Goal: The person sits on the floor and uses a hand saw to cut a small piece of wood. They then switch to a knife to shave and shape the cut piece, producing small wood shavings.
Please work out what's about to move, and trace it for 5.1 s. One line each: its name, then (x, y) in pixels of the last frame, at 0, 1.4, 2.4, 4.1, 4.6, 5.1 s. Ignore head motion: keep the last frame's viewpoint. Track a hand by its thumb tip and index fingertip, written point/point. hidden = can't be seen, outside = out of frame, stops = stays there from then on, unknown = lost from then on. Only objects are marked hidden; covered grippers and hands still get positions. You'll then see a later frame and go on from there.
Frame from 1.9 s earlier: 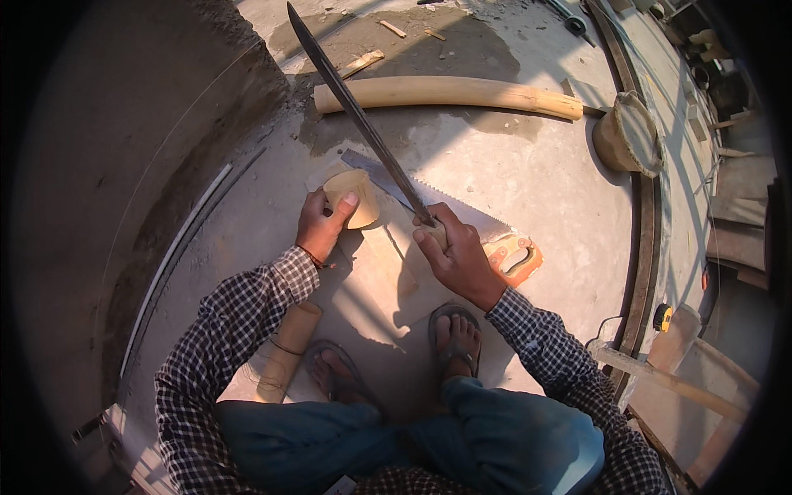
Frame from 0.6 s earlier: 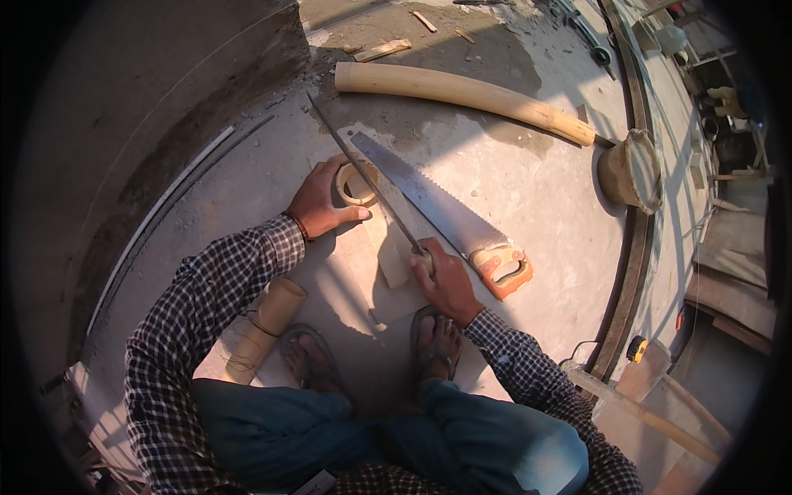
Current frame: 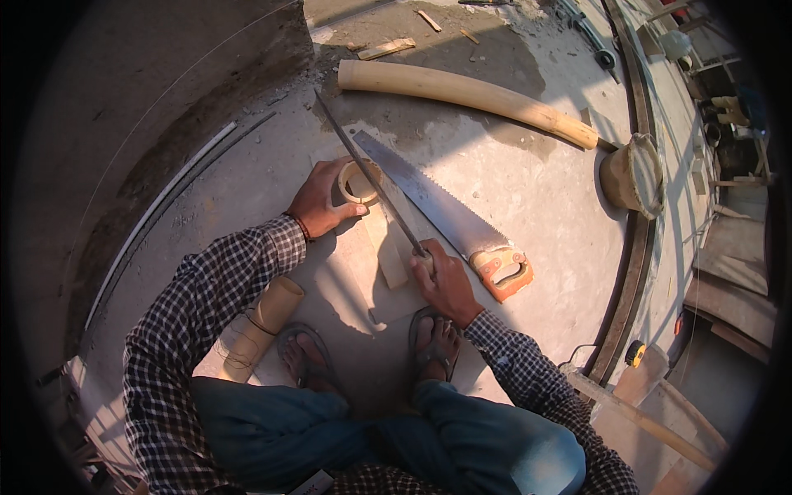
machete with wooden handle: (379, 191) (382, 190) (373, 205) (385, 210) (372, 213) (375, 208)
small bamboo strip: hidden hidden hidden (361, 189) (306, 209) (313, 199)
left hand: (362, 211)/(349, 159) (316, 221)/(301, 164) (361, 210)/(353, 198) (344, 183)/(338, 175) (301, 196)/(299, 197) (306, 190)/(301, 190)
right hand: (412, 262)/(420, 247) (412, 253)/(421, 235) (402, 267)/(413, 252) (400, 257)/(413, 245) (397, 263)/(407, 249) (392, 254)/(403, 239)

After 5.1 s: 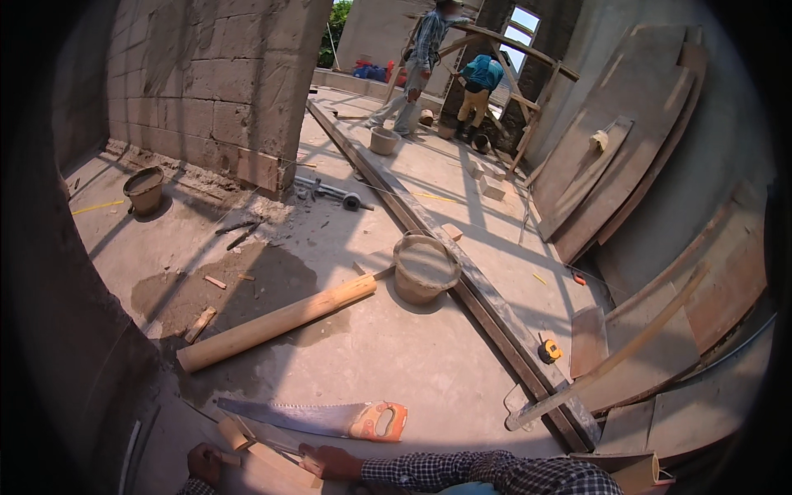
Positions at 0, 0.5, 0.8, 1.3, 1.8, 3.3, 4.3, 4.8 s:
machete with wooden handle: (266, 443) (264, 442) (268, 443) (264, 431) (266, 433) (255, 425) (256, 429) (254, 421)
short hollow bamboo section: (235, 432) (235, 432) (242, 433) (240, 427) (239, 422) (230, 425) (234, 421) (231, 409)
small bamboo strip: (226, 458) hidden hidden hidden (237, 436) stops
left hand: (217, 454)/(215, 456) (206, 437)/(197, 429) (232, 440)/(221, 429) (247, 444)/(224, 428) (256, 440)/(226, 416) (234, 439)/(209, 417) (248, 446)/(215, 420) (233, 458)/(199, 428)

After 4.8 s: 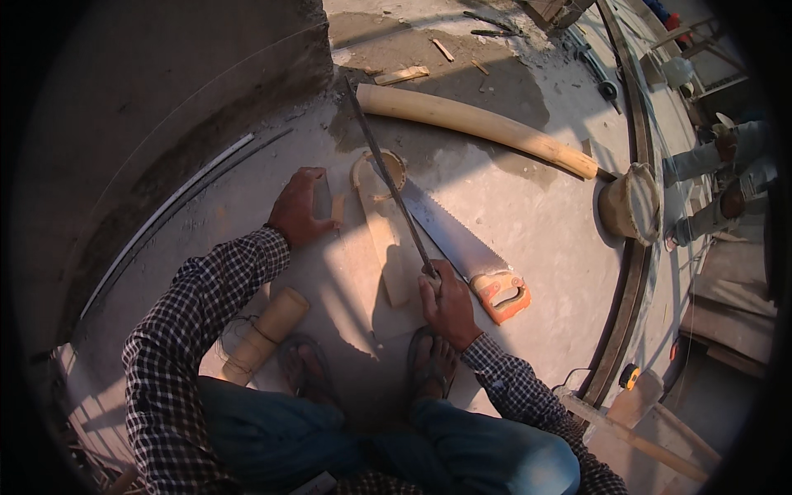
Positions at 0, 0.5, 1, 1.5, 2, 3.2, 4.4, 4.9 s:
machete with wooden handle: (398, 200) (391, 212) (387, 214) (388, 215) (386, 218) stops
short hollow bamboo section: (380, 173) (371, 187) (369, 186) (369, 186) (366, 186) (368, 191) (372, 184) (372, 184)
small bamboo strip: (337, 210) (319, 198) (312, 193) stops
small bamboo strip: hidden hidden (366, 207) (315, 213) hidden hidden hidden hidden
left hand: (335, 223)/(323, 172) (328, 228)/(317, 188) (372, 216)/(363, 201) (315, 210)/(306, 204) (357, 201)/(342, 182) (350, 193)/(346, 177) (318, 219)/(314, 193) (359, 232)/(350, 222)

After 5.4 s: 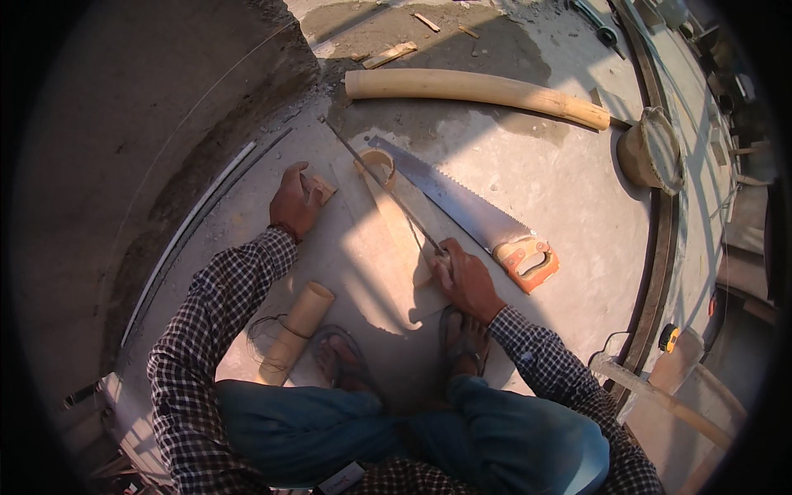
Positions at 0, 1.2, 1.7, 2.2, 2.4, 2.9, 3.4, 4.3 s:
machete with wooden handle: (396, 202) (409, 196) (412, 194) (410, 193) (408, 197) (405, 193) (408, 196) (409, 206)
left hand: (317, 188)/(306, 171) (344, 171)/(343, 170) (348, 170)/(343, 173) (367, 200)/(355, 175) (375, 200)/(365, 188) (354, 179)/(342, 161) (317, 194)/(305, 167) (323, 196)/(316, 177)

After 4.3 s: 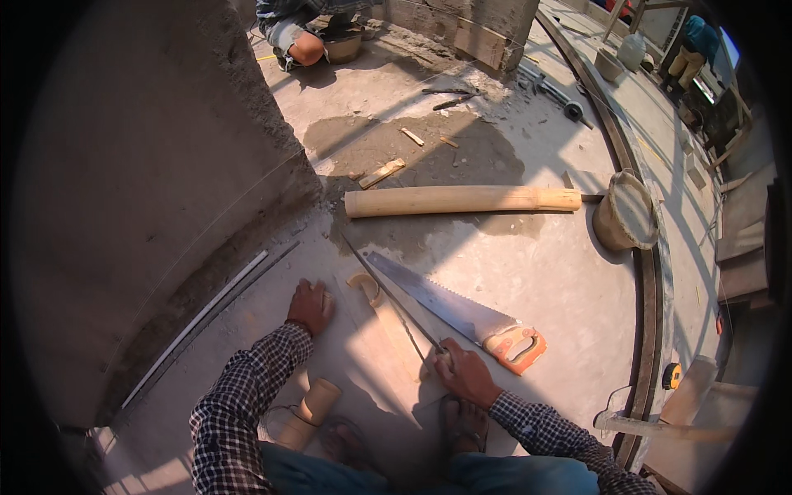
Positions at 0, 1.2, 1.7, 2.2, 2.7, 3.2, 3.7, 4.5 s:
machete with wooden handle: (403, 311) (433, 253) (441, 272) (448, 267) (459, 266) (475, 261) (470, 303) (414, 293)
short hollow bamboo section: (365, 288) (392, 295) (430, 347) (430, 343) (425, 338) (438, 343) (436, 324) (372, 299)
left hand: (329, 302)/(322, 285) (377, 293)/(368, 292) (419, 334)/(413, 329) (414, 323)/(412, 321) (401, 302)/(399, 306) (353, 330)/(345, 319) (434, 353)/(415, 302) (389, 312)/(359, 284)
right hand: (436, 360)/(442, 345) (435, 326)/(448, 320) (437, 334)/(446, 319) (435, 331)/(445, 315) (435, 327)/(447, 314) (447, 326)/(457, 313) (449, 312)/(447, 315) (430, 356)/(439, 345)

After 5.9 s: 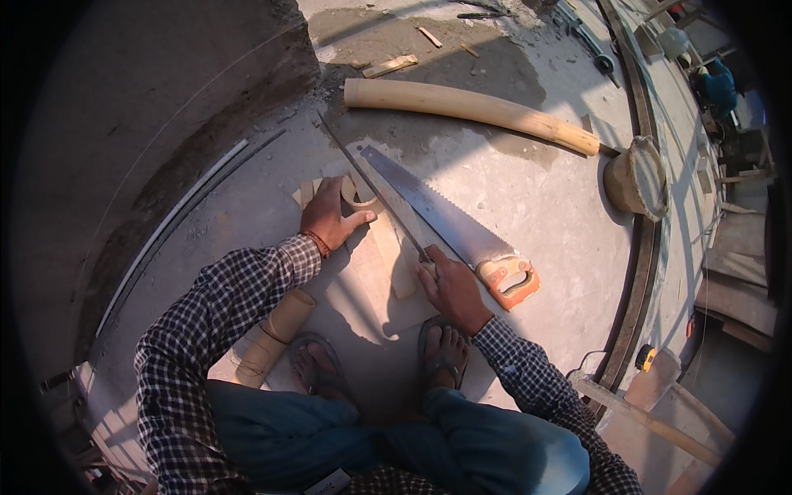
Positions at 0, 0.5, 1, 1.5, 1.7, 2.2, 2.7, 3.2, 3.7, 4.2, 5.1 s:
machete with wooden handle: (386, 207) (389, 201) (388, 190) (388, 201) (377, 218) (388, 211) (394, 216) (390, 215) (413, 197) (410, 204) (391, 205)
short hollow bamboo section: (359, 194) (358, 184) (357, 176) (361, 188) (354, 209) (359, 197) (361, 198) (356, 202) (370, 200) (362, 193) (377, 199)
left hand: (369, 214)/(344, 181) (361, 230)/(331, 182) (352, 247)/(326, 205) (356, 233)/(330, 196) (342, 203)/(327, 188) (332, 192)/(328, 188) (338, 189)/(340, 195) (343, 191)/(348, 205) (372, 208)/(354, 182) (356, 203)/(339, 187) (371, 205)/(364, 218)

